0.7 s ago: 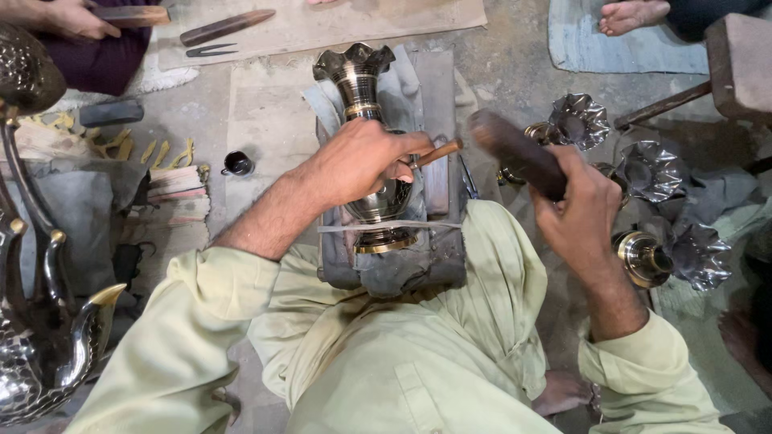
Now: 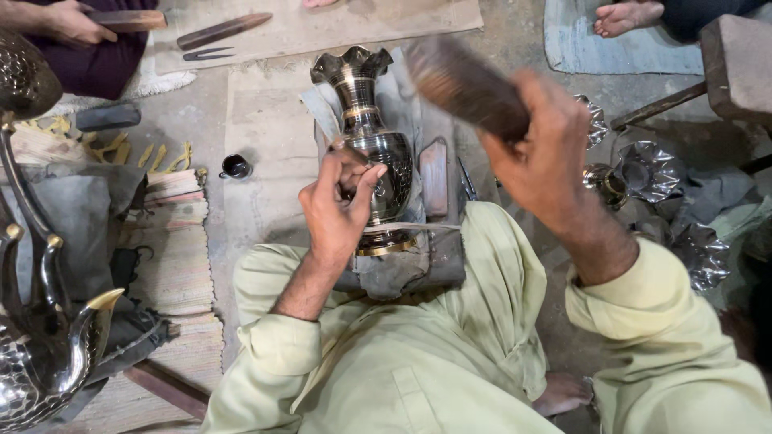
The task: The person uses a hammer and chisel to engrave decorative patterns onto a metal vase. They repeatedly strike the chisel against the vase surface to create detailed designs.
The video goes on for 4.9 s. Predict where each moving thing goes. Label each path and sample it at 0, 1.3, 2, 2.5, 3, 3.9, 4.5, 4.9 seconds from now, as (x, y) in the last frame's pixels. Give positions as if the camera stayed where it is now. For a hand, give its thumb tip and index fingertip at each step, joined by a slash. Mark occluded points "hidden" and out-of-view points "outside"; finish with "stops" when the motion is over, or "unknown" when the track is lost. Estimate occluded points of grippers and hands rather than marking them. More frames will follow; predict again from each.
small chisel with orange-brown handle: (347, 166) (421, 151) (425, 154) (437, 174) (266, 193) (258, 214) (253, 225) (252, 184)
dark wooden bar mallet: (495, 102) (521, 143) (512, 194) (533, 184) (497, 255) (468, 264) (490, 258) (478, 251)
left hand: (379, 165)/(355, 165) (406, 176)/(416, 149) (407, 178)/(417, 152) (421, 190)/(432, 170) (280, 198)/(283, 195) (338, 227)/(349, 236) (264, 230)/(263, 232) (273, 201)/(269, 189)
right hand: (482, 116)/(496, 90) (523, 157)/(533, 132) (517, 214)/(523, 186) (524, 192)/(538, 179) (473, 250)/(478, 250) (433, 271)/(455, 264) (468, 241)/(472, 253) (456, 239)/(462, 252)

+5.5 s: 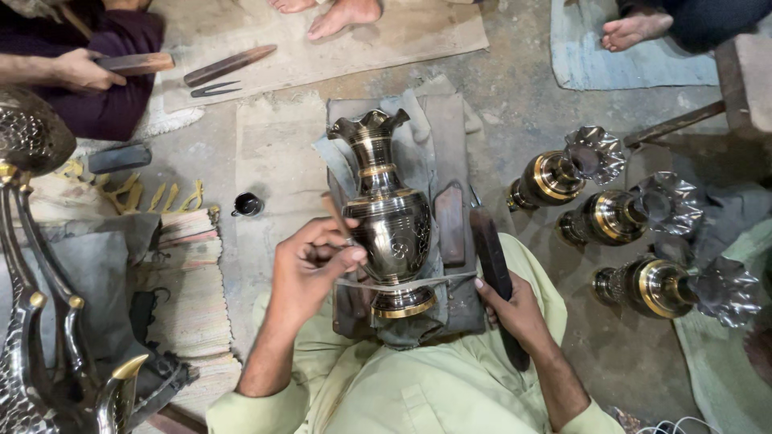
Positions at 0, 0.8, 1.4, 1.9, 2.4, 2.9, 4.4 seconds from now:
small chisel with orange-brown handle: (341, 223) (362, 213) (435, 190) (456, 207) (460, 210) (450, 203) (356, 200)
dark wooden bar mallet: (498, 287) (473, 276) (524, 231) (560, 217) (548, 240) (557, 205) (526, 161)
left hand: (358, 252)/(353, 223) (381, 238)/(375, 209) (434, 222)/(428, 189) (439, 228)/(453, 202) (438, 232)/(451, 210) (435, 226)/(446, 195) (386, 215)/(368, 205)
right hand: (476, 280)/(481, 286) (451, 281)/(456, 280) (502, 250)/(508, 224) (538, 237)/(554, 206) (540, 259)/(545, 227) (550, 212)/(568, 190) (525, 184)/(521, 148)

